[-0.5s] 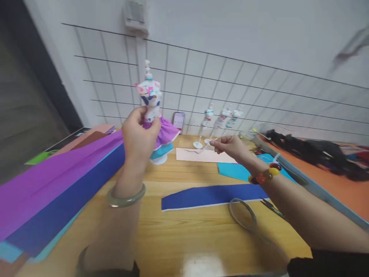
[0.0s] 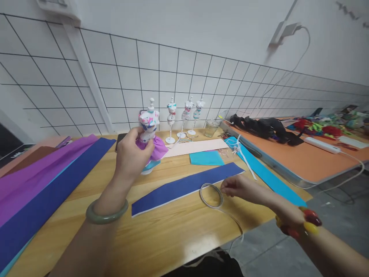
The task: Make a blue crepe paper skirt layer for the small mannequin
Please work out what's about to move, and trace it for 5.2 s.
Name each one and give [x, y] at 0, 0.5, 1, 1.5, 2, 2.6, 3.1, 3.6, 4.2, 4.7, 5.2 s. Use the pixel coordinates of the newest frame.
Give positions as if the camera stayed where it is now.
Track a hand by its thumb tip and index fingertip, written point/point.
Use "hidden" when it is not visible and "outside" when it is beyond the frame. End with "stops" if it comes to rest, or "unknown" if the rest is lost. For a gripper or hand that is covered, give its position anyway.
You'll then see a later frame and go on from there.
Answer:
small mannequin with purple and turquoise skirt: [151, 142] [164, 153] [163, 149] [164, 147] [164, 147] [164, 147] [164, 147] [164, 147] [166, 146] [166, 146] [167, 150]
roll of white double-sided tape: [211, 195] [211, 196] [216, 192] [233, 173] [235, 158] [240, 174] [215, 151] [196, 136] [195, 137] [196, 139] [197, 139]
left hand: [152, 140]/[149, 130] [165, 149]/[164, 139] [164, 147]/[160, 137] [192, 160]/[191, 159] [222, 187]/[223, 196] [205, 180]/[203, 184] [175, 154]/[174, 159] [161, 144]/[162, 149] [162, 143]/[161, 147] stops
right hand: [223, 190]/[225, 195] [223, 207]/[218, 209] [222, 201]/[221, 205] [226, 178]/[229, 184] [229, 169]/[231, 168] [221, 187]/[223, 182] [193, 153]/[193, 147] [179, 140]/[177, 134] [179, 138]/[180, 138] stops

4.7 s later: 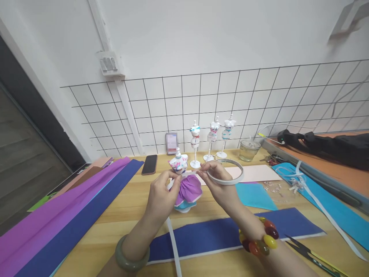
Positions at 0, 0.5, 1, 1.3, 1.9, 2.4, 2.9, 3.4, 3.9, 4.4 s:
small mannequin with purple and turquoise skirt: [184, 184] [184, 190] [188, 200] [189, 206] [194, 223] [199, 237] [191, 225] [192, 227] [185, 224] [191, 222]
roll of white double-sided tape: [225, 172] [227, 172] [235, 174] [236, 174] [226, 173] [222, 180] [222, 179] stops
left hand: [180, 177]/[179, 181] [179, 177]/[177, 181] [179, 179]/[176, 183] [179, 179]/[176, 184] [182, 188]/[176, 192] [189, 202]/[179, 199] [182, 187]/[177, 186] [185, 186]/[178, 186] [186, 185]/[182, 190] [185, 185]/[181, 190]
right hand: [201, 172]/[204, 171] [202, 173]/[205, 172] [206, 173]/[212, 177] [205, 175]/[216, 180] [200, 185]/[204, 177] [204, 202]/[200, 203] [202, 192]/[191, 171] [198, 190]/[197, 197] [196, 197]/[193, 191] [207, 192]/[207, 194]

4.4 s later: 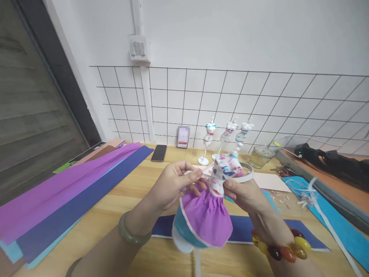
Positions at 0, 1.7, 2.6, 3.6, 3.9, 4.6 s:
small mannequin with purple and turquoise skirt: [209, 204] [210, 209] [206, 182] [204, 187] stops
roll of white double-sided tape: [240, 172] hidden [246, 178] [256, 183] stops
left hand: [205, 172]/[198, 177] [209, 177]/[214, 174] [211, 181]/[204, 166] [210, 178]/[200, 161] [209, 175]/[201, 160] [207, 174]/[199, 161]

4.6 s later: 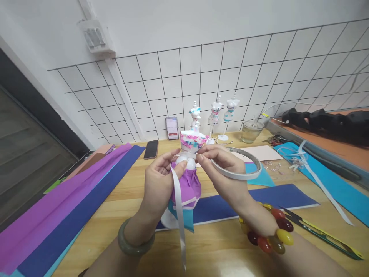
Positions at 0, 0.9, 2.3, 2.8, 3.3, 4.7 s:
small mannequin with purple and turquoise skirt: [187, 177] [192, 181] [193, 183] [198, 192] [203, 195] [195, 179]
roll of white double-sided tape: [236, 163] [236, 153] [232, 149] [227, 147] [218, 144] [214, 140]
left hand: [189, 162]/[181, 150] [191, 164]/[186, 152] [189, 165]/[185, 155] [190, 165]/[189, 155] unknown
right hand: [201, 157]/[201, 163] [202, 155]/[203, 161] [202, 156]/[208, 171] [202, 159]/[203, 168] [205, 163]/[203, 173] [196, 155]/[204, 167]

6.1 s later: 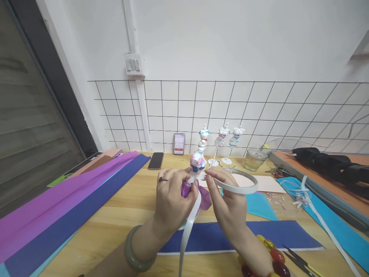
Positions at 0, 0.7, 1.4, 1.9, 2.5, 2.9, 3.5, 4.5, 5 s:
small mannequin with purple and turquoise skirt: [195, 189] [194, 195] [201, 206] [205, 196] [200, 196] [199, 199] [191, 192] [168, 188] [168, 195]
roll of white double-sided tape: [236, 182] [241, 215] [240, 180] [242, 181] [236, 189] [237, 188] [234, 188] [202, 232] [201, 228]
left hand: [191, 182]/[191, 180] [193, 184]/[188, 182] [199, 183]/[188, 179] [199, 179]/[193, 171] [199, 184]/[201, 189] [192, 176]/[193, 171] [195, 178]/[194, 168] [193, 198]/[202, 194] [194, 196]/[200, 193]
right hand: [209, 180]/[205, 171] [209, 196]/[203, 198] [211, 177]/[213, 180] [211, 174]/[214, 176] [209, 179]/[209, 180] [208, 176]/[214, 178] [206, 182]/[208, 177] [200, 228]/[192, 243] [216, 242]/[204, 255]

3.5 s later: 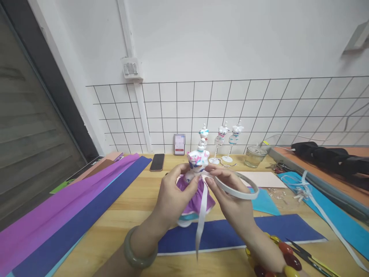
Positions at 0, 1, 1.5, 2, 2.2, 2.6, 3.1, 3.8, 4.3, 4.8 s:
small mannequin with purple and turquoise skirt: [194, 191] [172, 188] [172, 196] [176, 198] [177, 201] [178, 203] [180, 209] [178, 212] [178, 211] [178, 209]
roll of white double-sided tape: [236, 185] [207, 229] [206, 225] [209, 223] [204, 230] [210, 229] [213, 236] [211, 238] [211, 233] [209, 238]
yellow and black scissors: [309, 259] [309, 259] [309, 259] [317, 265] [314, 259] [335, 267] [247, 229] [230, 224] [228, 222] [228, 226]
left hand: [198, 177]/[196, 167] [197, 197]/[205, 193] [198, 195]/[204, 192] [200, 199]/[205, 197] [201, 202]/[207, 199] [203, 205]/[209, 200] [208, 212]/[216, 206] [208, 215]/[211, 213] [208, 215]/[213, 213] [206, 209]/[212, 206]
right hand: [209, 180]/[210, 176] [205, 226]/[198, 241] [222, 238]/[210, 251] outside/[309, 266] outside/[312, 262] [343, 270]/[326, 266] [244, 225]/[243, 221] [223, 222]/[223, 205] [223, 221]/[223, 192] [224, 223]/[220, 198]

